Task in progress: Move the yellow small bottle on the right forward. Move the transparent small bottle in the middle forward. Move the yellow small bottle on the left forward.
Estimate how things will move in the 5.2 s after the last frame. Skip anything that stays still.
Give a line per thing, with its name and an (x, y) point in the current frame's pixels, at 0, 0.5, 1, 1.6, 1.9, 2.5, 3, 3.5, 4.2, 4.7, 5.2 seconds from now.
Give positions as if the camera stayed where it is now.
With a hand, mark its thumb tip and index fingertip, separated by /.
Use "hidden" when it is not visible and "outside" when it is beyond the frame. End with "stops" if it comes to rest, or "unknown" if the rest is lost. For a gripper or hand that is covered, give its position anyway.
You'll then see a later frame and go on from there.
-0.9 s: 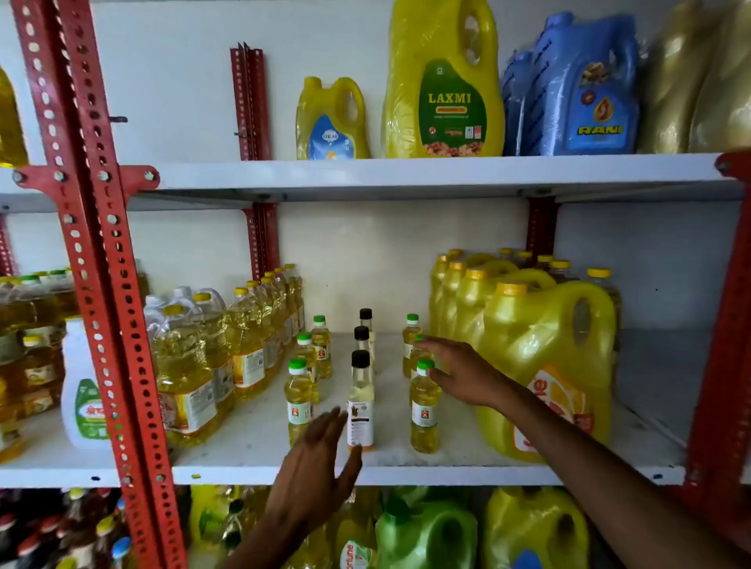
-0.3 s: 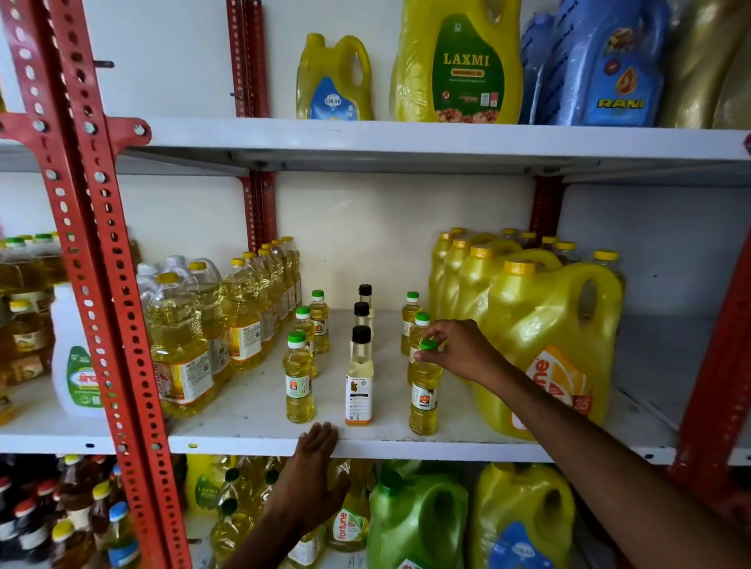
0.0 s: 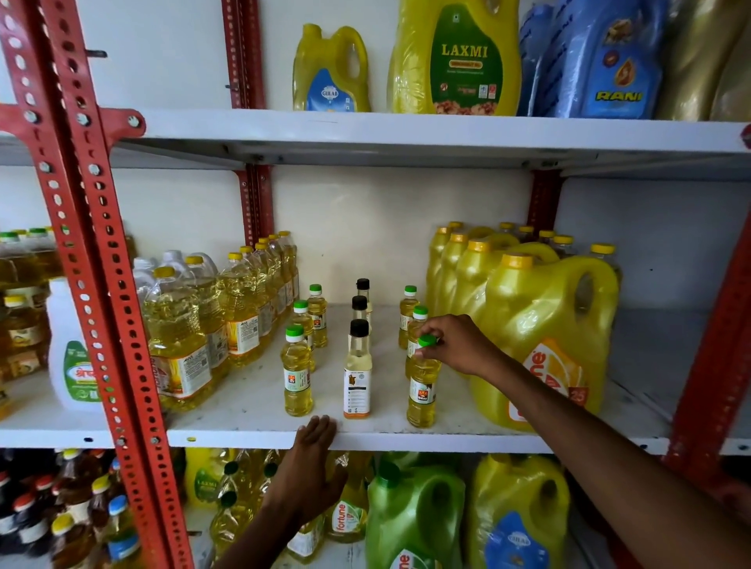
left hand: (350, 461)/(334, 409) (347, 462)/(331, 410) (320, 464)/(316, 411) (316, 465)/(316, 413) (317, 465)/(316, 414) (318, 464)/(315, 412) (260, 453)/(246, 407) (257, 451)/(246, 407) (260, 455)/(248, 407) (259, 455)/(246, 406) (262, 455)/(245, 402)
right hand: (417, 357)/(417, 337) (417, 359)/(416, 337) (366, 339)/(345, 316) (343, 340)/(345, 323) (344, 344)/(348, 331) (344, 347)/(349, 335) (303, 334)/(298, 309) (278, 337)/(283, 330) (277, 353)/(279, 337) (274, 356)/(276, 339) (269, 360)/(279, 325)

